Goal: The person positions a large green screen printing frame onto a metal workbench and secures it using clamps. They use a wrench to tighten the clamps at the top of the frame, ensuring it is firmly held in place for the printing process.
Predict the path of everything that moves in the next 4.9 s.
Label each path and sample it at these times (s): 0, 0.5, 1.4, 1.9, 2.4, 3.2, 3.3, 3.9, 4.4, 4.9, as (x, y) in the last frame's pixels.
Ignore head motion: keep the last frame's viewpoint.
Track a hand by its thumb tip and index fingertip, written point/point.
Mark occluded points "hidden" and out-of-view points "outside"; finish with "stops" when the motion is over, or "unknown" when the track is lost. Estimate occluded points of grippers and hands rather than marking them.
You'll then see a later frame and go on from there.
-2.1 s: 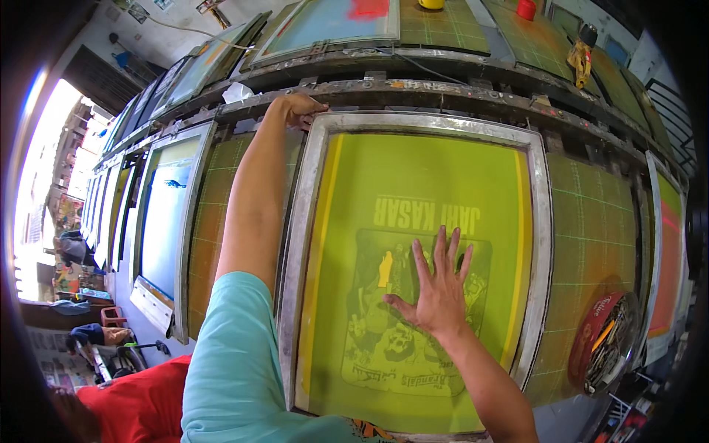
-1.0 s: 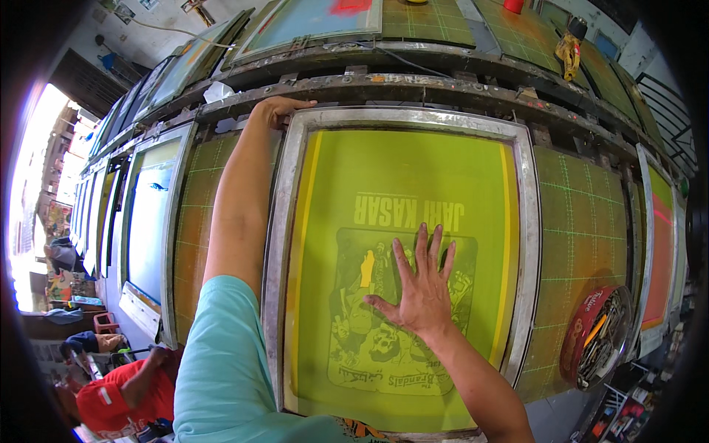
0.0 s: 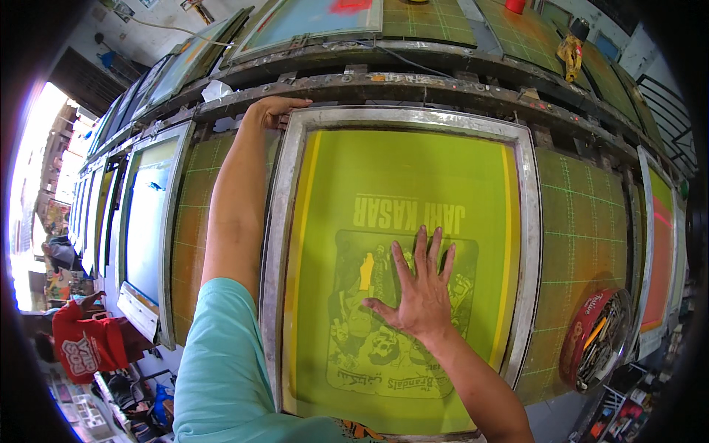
right hand: (365, 303)/(398, 242) (365, 303)/(399, 243) (363, 304)/(393, 241) (366, 303)/(395, 240) (371, 306)/(398, 242) (538, 284)/(555, 264) (533, 281)/(552, 261) (531, 283)/(550, 262) stops

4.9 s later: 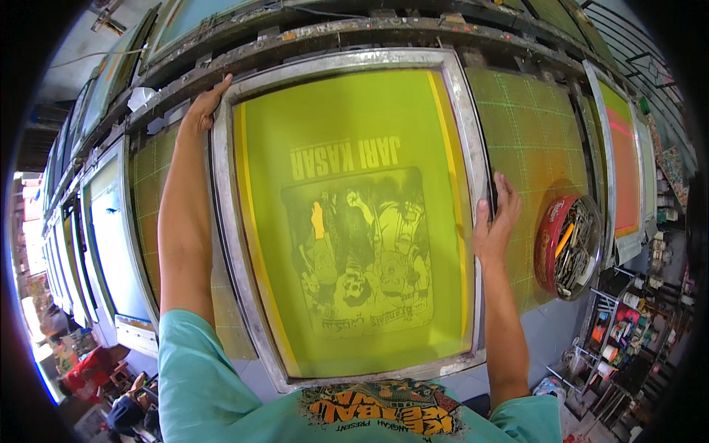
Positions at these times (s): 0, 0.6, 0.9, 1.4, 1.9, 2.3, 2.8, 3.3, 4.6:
green screen printing frame: (353, 213) (352, 211) (354, 211) (354, 210) (354, 210) (366, 207) (367, 204) (368, 204) (353, 221)
left hand: (231, 74)/(228, 89) (231, 76)/(223, 89) (231, 75)/(229, 89) (232, 75)/(225, 91) (233, 74)/(228, 90) (234, 76)/(223, 94) (235, 76)/(227, 91) (232, 74)/(226, 91) (251, 272)/(256, 265)
right hand: (480, 199)/(499, 175) (481, 199)/(497, 174) (483, 199)/(497, 173) (482, 198)/(496, 173) (484, 199)/(496, 173) (476, 156)/(498, 131) (435, 40)/(446, 51) (446, 45)/(450, 53) (476, 210)/(494, 184)

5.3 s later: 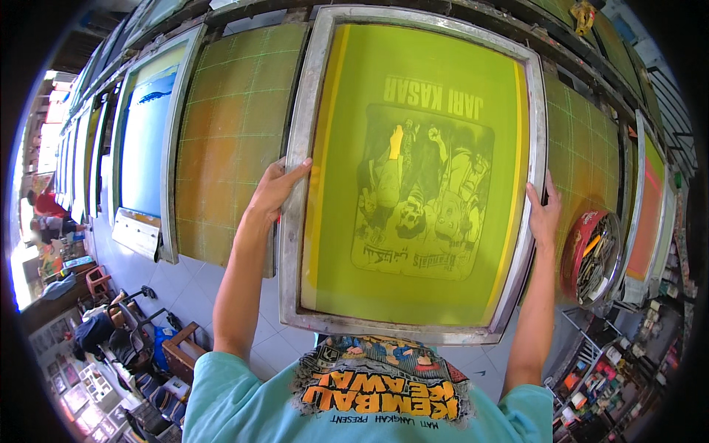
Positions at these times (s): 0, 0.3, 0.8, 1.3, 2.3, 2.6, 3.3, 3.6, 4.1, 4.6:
left hand: (309, 159)/(292, 162) (307, 164)/(293, 174) (309, 159)/(307, 168) (304, 164)/(302, 175) (334, 161)/(290, 126) (341, 168)/(304, 127) (299, 141)/(281, 129) (302, 145)/(276, 138) (299, 142)/(276, 144) (287, 146)/(271, 149)

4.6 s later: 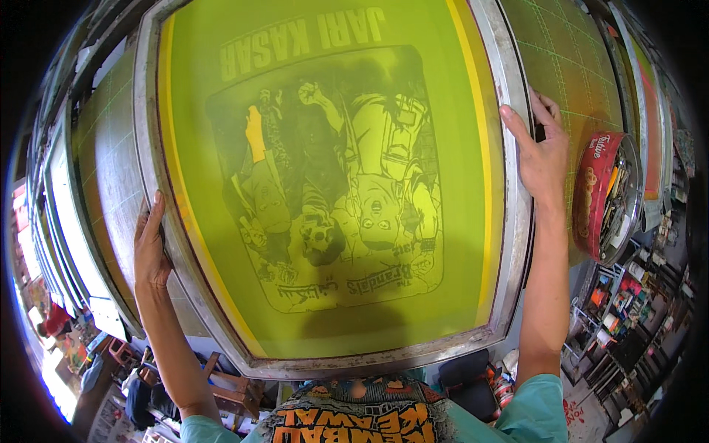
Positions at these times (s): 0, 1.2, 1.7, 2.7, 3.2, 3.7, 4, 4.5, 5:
green screen printing frame: (328, 144) (325, 143) (328, 139) (324, 128) stops
small steel wrench: hidden hidden hidden hidden hidden hidden (640, 190) (536, 292) (426, 370)
left hand: (157, 194)/(160, 195) (159, 178)/(166, 187) (169, 160)/(146, 159) (317, 209)/(263, 144) (345, 199)/(298, 151) (532, 276)/(532, 258) (368, 355)/(349, 342) (339, 366)/(325, 340) (369, 390)/(360, 352)
right hand: (502, 108)/(521, 89) (499, 106)/(519, 89) (491, 102)/(517, 69) (375, 236)/(421, 175) (571, 304)/(583, 296) (608, 176)/(608, 175) (648, 194)/(640, 188) (591, 286)/(578, 277) (449, 376)/(437, 359)

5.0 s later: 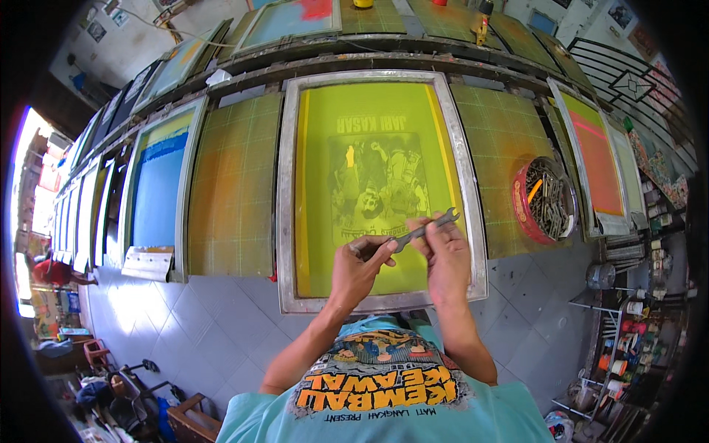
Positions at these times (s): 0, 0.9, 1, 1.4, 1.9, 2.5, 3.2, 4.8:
small steel wrench: (424, 228) (451, 73) (450, 76) (448, 75) (448, 76) (437, 70) hidden hidden
left hand: (397, 244)/(391, 239) (434, 81)/(425, 74) (440, 86)/(430, 78) (441, 87)/(433, 80) (441, 88)/(435, 81) (439, 90)/(431, 83) (413, 76)/(410, 66) (308, 90)/(299, 90)
right hand: (435, 224)/(429, 223) (456, 74)/(457, 73) (457, 76)/(459, 76) (454, 74)/(455, 74) (455, 77)/(456, 77) (446, 72)/(446, 71) (438, 45)/(438, 45) (270, 79)/(270, 80)

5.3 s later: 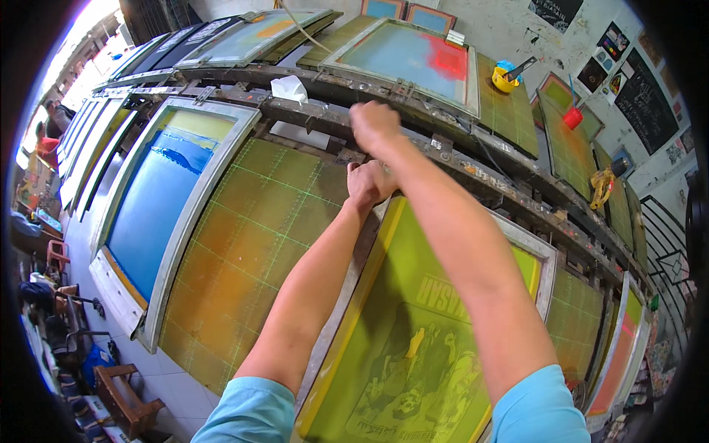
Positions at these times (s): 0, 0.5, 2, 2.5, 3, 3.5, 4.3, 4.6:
slotted metal bracket plate: hidden hidden hidden (543, 432) (543, 432) (543, 432) (537, 434) (509, 400)
left hand: (410, 183)/(384, 170) (413, 182)/(377, 162) (407, 424)/(406, 412) (532, 440)/(536, 432) outside/(521, 435) (533, 439)/(535, 431) (542, 442)/(539, 436) (522, 405)/(514, 403)
right hand: (358, 128)/(360, 122) (577, 319)/(574, 317) outside (560, 436)/(561, 435) (545, 427)/(546, 428) (555, 427)/(560, 425) (561, 435)/(560, 432) (552, 429)/(556, 424)

